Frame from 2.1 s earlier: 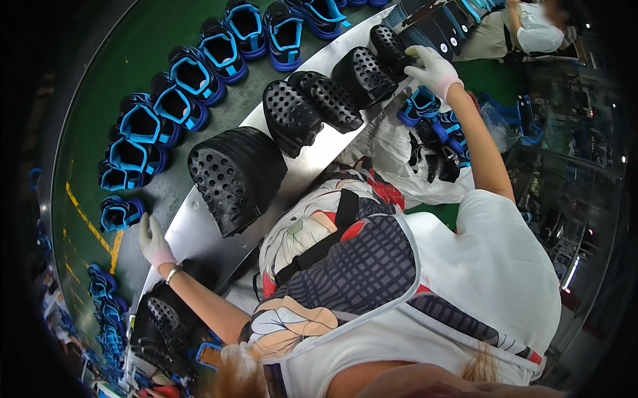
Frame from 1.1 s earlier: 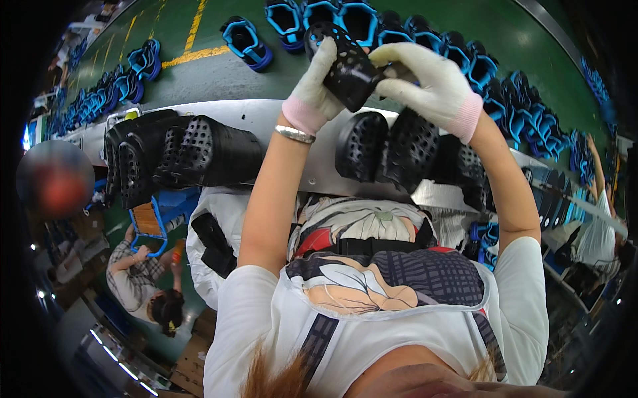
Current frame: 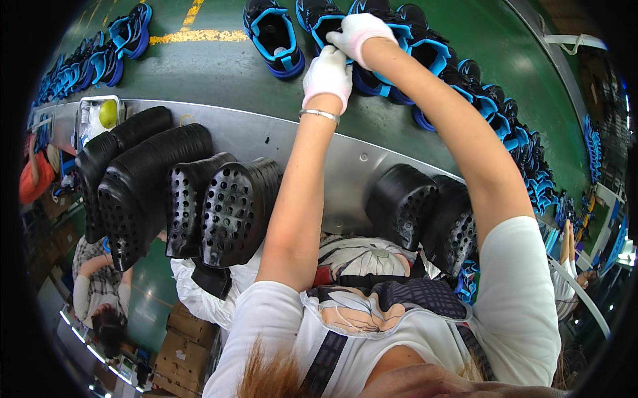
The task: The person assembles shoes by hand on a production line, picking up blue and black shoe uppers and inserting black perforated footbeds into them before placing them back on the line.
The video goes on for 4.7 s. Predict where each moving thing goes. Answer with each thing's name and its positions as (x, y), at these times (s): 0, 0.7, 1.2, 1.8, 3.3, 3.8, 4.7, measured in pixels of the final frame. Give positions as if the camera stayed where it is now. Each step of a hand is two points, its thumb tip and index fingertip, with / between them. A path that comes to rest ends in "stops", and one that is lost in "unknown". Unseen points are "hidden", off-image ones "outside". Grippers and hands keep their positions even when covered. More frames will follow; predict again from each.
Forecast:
black perforated insert: (459, 239) (459, 239) (459, 239) (459, 239) (436, 203) (407, 198) (364, 115)
blue and black shoe: (321, 25) (304, 23) (287, 37) stops
blue and black shoe: (371, 50) (371, 50) (359, 43) (379, 43) (353, 81) stops
blue and black shoe: (410, 52) (410, 52) (402, 59) (412, 62) (340, 60) stops
left hand: (347, 66)/(342, 61) (326, 65)/(312, 61) (384, 84)/(366, 76) (398, 64)/(374, 66) (366, 223)/(373, 210) (388, 248)/(405, 225) (354, 78)/(358, 85)
right hand: (329, 36)/(349, 38) (314, 39)/(315, 35) (395, 92)/(404, 87) (408, 97)/(422, 99) (422, 243)/(436, 216) (441, 238)/(438, 200) (372, 165)/(403, 138)

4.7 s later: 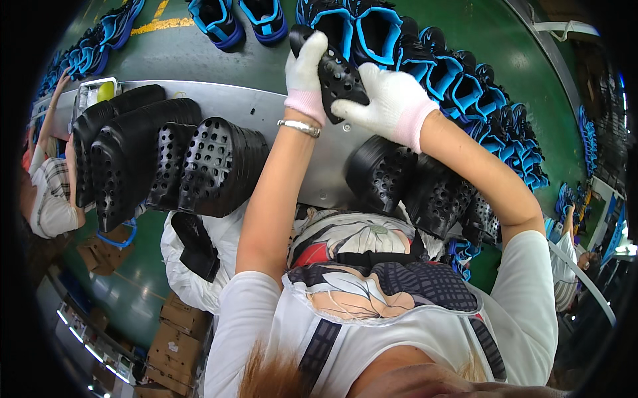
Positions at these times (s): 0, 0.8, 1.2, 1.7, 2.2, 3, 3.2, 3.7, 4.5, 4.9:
black perforated insert: (446, 204) (446, 204) (446, 204) (446, 204) (429, 179) (405, 191) (359, 128) (325, 42) hidden hidden
blue and black shoe: (329, 27) (325, 24) (322, 30) (282, 17) (260, 23) stops
blue and black shoe: (379, 35) (379, 35) (379, 35) (379, 35) (379, 35) (379, 35) (379, 35) (379, 35) (306, 5) (299, 3)
left hand: (321, 36)/(326, 44) (345, 71)/(336, 68) (346, 68)/(339, 66) (295, 37)/(286, 20) (320, 118)/(317, 99) (349, 126)/(395, 124) (330, 88)/(357, 82) (327, 30)/(331, 41) (315, 56)/(312, 53) (303, 55)/(300, 52)
right hand: (338, 110)/(372, 90) (325, 37)/(333, 37) (329, 30)/(330, 28) (478, 135)/(474, 125) (391, 200)/(415, 172) (401, 217)/(415, 164) (374, 165)/(380, 115) (342, 62)/(366, 65) (308, 25)/(307, 21) (294, 17)/(294, 14)

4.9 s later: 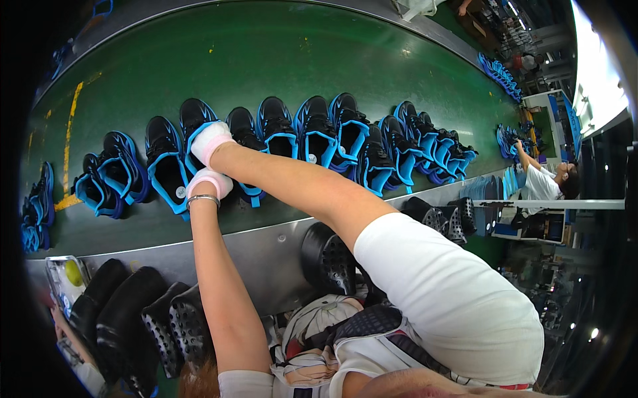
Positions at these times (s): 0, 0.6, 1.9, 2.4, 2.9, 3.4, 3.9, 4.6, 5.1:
black perforated insert: (448, 222) (448, 222) (448, 222) (448, 222) (448, 222) (448, 222) (447, 224) (372, 210) (314, 160)
blue and black shoe: (200, 131) (195, 145) (161, 154) stops
left hand: (225, 181)/(222, 178) (221, 177)/(203, 163) (302, 230)/(289, 216) (310, 277)/(306, 265) (279, 174)/(273, 151) (283, 164)/(274, 146) (278, 205)/(270, 191) (365, 174)/(380, 165) (299, 140)/(268, 128)
right hand: (202, 151)/(200, 146) (337, 161)/(340, 157) (423, 219)/(418, 206) (434, 248)/(438, 221) (477, 222)/(477, 217) (456, 242)/(459, 225) (449, 242)/(454, 229) (412, 239)/(410, 205) (332, 179)/(349, 167)

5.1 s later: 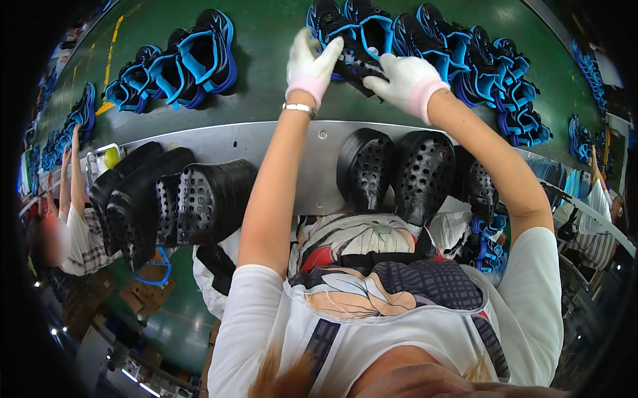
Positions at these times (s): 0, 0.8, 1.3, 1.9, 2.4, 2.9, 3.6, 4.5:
black perforated insert: hidden hidden hidden hidden (510, 180) (507, 143) (315, 82) hidden
blue and black shoe: (327, 25) (328, 41) (324, 40) (293, 46) (277, 45) stops
blue and black shoe: (371, 28) (371, 28) (371, 28) (371, 28) (371, 28) (371, 28) (371, 28) (315, 31)
left hand: (341, 42)/(314, 31) (321, 20)/(311, 23) (345, 79)/(344, 78) (294, 74)/(293, 52) (292, 108)/(285, 88) (401, 91)/(385, 68) (305, 70)/(337, 64) (345, 69)/(333, 55)
right hand: (367, 82)/(390, 77) (325, 39)/(339, 38) (321, 49)/(329, 46) (522, 158)/(521, 146) (510, 198)/(516, 189) (524, 176)/(532, 160) (355, 107)/(354, 83) (321, 36)/(337, 35)

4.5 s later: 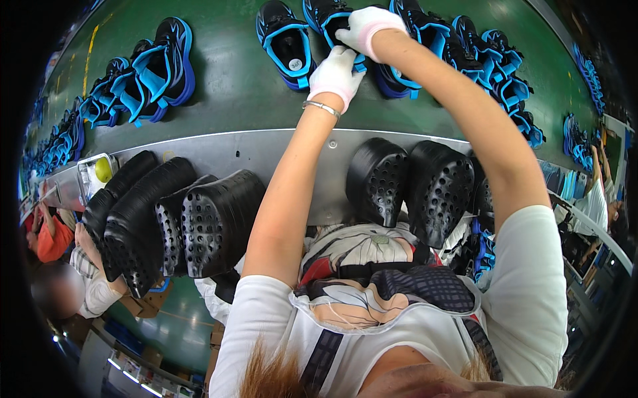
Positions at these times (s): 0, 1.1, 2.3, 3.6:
black perforated insert: (513, 205) (513, 205) (497, 184) (384, 71)
blue and black shoe: (334, 28) (270, 51) stops
left hand: (364, 72)/(351, 56) (316, 86)/(307, 59) (478, 129)/(476, 106) (331, 91)/(336, 85)
right hand: (341, 34)/(357, 34) (548, 172)/(544, 169) (499, 225)/(522, 191) (415, 81)/(413, 59)

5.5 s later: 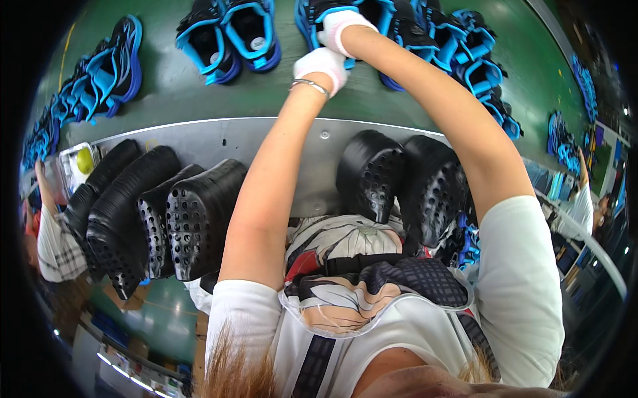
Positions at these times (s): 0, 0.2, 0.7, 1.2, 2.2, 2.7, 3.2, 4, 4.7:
black perforated insert: hidden hidden (512, 190) (511, 188) (376, 132) (363, 59) (333, 17) hidden hidden
blue and black shoe: (321, 28) (307, 26) (293, 38) (268, 32) stops
blue and black shoe: (374, 15) (374, 15) (374, 15) (374, 15) (374, 15) (374, 15) (310, 10) (286, 10) (307, 18)
left hand: (350, 73)/(337, 62) (339, 62)/(321, 56) (304, 77)/(291, 55) (303, 104)/(294, 88) (344, 93)/(369, 91) (348, 37)/(361, 41) (349, 50)/(339, 43) (323, 48)/(314, 40) (378, 58)/(388, 25)
right hand: (320, 36)/(330, 33) (347, 50)/(348, 33) (522, 203)/(523, 198) (504, 197)/(510, 189) (403, 165)/(408, 124) (379, 67)/(403, 74) (340, 11)/(366, 14) outside (422, 95)/(424, 73)

